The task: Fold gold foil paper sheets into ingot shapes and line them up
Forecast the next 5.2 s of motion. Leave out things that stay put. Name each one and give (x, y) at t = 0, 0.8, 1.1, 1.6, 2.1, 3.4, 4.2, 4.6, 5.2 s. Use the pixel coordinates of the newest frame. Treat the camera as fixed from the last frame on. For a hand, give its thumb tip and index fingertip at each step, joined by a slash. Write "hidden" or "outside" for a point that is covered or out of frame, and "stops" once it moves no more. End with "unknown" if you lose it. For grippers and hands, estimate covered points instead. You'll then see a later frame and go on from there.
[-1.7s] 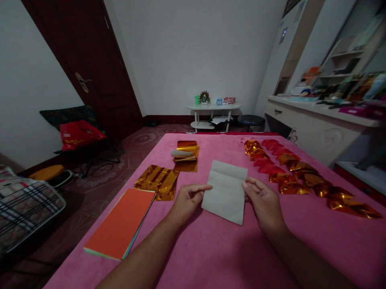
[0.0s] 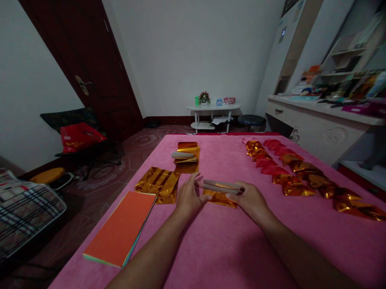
gold foil paper sheet with white back: (220, 193) (212, 185) (210, 187) (209, 185) (211, 185) (210, 187) (212, 190) (214, 185) (214, 186)
left hand: (210, 196)/(201, 173) (205, 191)/(200, 201) (202, 194)/(200, 178) (238, 234)/(218, 194) (219, 226)/(215, 197) (213, 199)/(204, 185) (193, 196)/(200, 199) (200, 194)/(204, 191) (200, 181)/(198, 177)
right hand: (227, 194)/(229, 192) (198, 228)/(204, 193) (213, 213)/(220, 187) (218, 210)/(219, 187) (200, 231)/(204, 196) (223, 195)/(220, 184) (233, 205)/(224, 207) (226, 196)/(223, 197) (229, 188)/(231, 175)

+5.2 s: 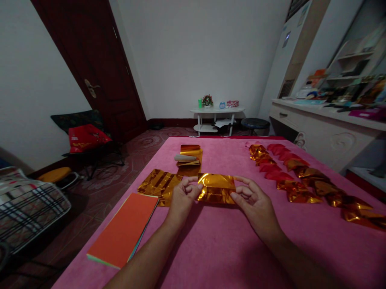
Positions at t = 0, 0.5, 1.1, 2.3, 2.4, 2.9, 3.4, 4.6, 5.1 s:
gold foil paper sheet with white back: (217, 189) (220, 195) (220, 195) (222, 196) (222, 196) (222, 199) (224, 207) (225, 208) (224, 220)
left hand: (203, 184)/(201, 180) (212, 185)/(209, 181) (214, 191)/(213, 184) (209, 193)/(210, 192) (210, 193)/(210, 193) (211, 195)/(209, 186) (216, 197)/(218, 201) (223, 200)/(230, 199) (224, 203)/(225, 194)
right hand: (232, 192)/(234, 179) (234, 186)/(233, 184) (229, 191)/(228, 182) (234, 192)/(239, 181) (234, 192)/(238, 180) (233, 192)/(233, 187) (228, 197)/(230, 193) (229, 198)/(231, 201) (228, 199)/(229, 201)

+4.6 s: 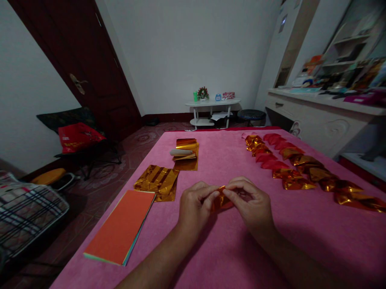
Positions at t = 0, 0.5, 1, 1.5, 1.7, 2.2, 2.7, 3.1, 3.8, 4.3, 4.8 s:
gold foil paper sheet with white back: (221, 200) (220, 211) (219, 211) (222, 212) (221, 213) (220, 213) (219, 216) (219, 217) (224, 212) (227, 203) (228, 204)
left hand: (219, 192)/(226, 190) (221, 195)/(222, 186) (220, 196)/(220, 195) (221, 196)/(223, 200) (219, 195)/(221, 201) (220, 196)/(223, 200) (218, 196)/(222, 201) (219, 196)/(222, 200) (219, 195)/(218, 202) (212, 191)/(215, 196) (213, 191)/(209, 200)
right hand: (225, 189)/(227, 193) (224, 190)/(225, 192) (225, 191)/(226, 195) (228, 186)/(225, 188) (226, 188)/(225, 193) (226, 190)/(225, 194) (224, 192)/(227, 200) (223, 195)/(223, 196) (227, 187)/(229, 193) (233, 181)/(235, 185) (234, 181)/(234, 185)

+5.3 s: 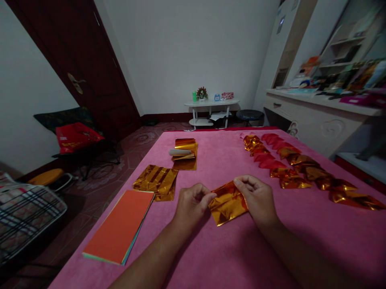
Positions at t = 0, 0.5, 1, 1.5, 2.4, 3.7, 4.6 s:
left hand: (215, 194)/(211, 201) (209, 190)/(211, 197) (209, 189)/(210, 196) (205, 191)/(202, 197) (213, 206)/(224, 192) (214, 206)/(215, 200) (203, 191)/(212, 187)
right hand: (234, 179)/(235, 183) (237, 177)/(237, 181) (236, 178)/(237, 181) (232, 182)/(232, 187) (234, 187)/(234, 191) (236, 192)/(234, 194) (224, 192)/(229, 190)

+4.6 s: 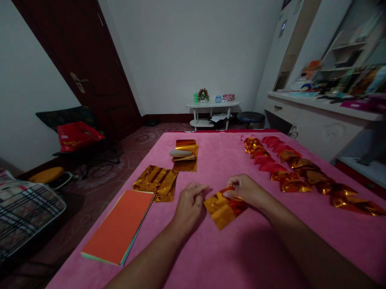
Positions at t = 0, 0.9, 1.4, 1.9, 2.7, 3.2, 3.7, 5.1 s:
gold foil paper sheet with white back: (224, 206) (212, 200) (214, 201) (214, 200) (210, 192) (207, 185) (212, 185) (211, 208)
left hand: (203, 193)/(213, 189) (205, 188)/(204, 194) (202, 185)/(198, 191) (213, 196)/(210, 194) (207, 189)/(206, 191) (187, 175)/(199, 184) (195, 177)/(199, 174) (201, 192)/(205, 179)
right hand: (225, 194)/(230, 193) (218, 188)/(217, 195) (218, 187)/(222, 192) (218, 185)/(223, 191) (214, 189)/(213, 190) (219, 181)/(216, 188) (227, 181)/(216, 173) (217, 182)/(213, 181)

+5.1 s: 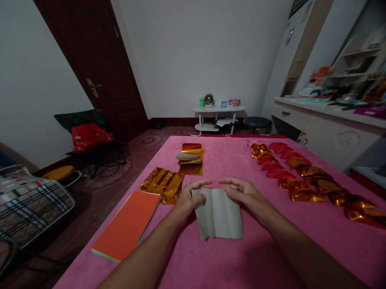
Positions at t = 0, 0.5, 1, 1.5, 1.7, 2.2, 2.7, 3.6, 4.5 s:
gold foil paper sheet with white back: (218, 213) (215, 194) (219, 203) (216, 196) (217, 196) (220, 197) (222, 200) (215, 194) (207, 185)
left hand: (208, 196)/(211, 183) (206, 188)/(209, 181) (212, 196)/(208, 179) (203, 181)/(211, 191) (202, 180)/(210, 187) (202, 189)/(211, 185) (208, 207)/(221, 204) (206, 187)/(205, 195) (196, 181)/(199, 186)
right hand: (224, 187)/(220, 186) (225, 185)/(224, 186) (227, 182)/(225, 179) (227, 183)/(227, 189) (227, 183)/(229, 189) (229, 186)/(230, 190) (237, 186)/(233, 186) (228, 186)/(227, 181) (229, 192)/(220, 177)

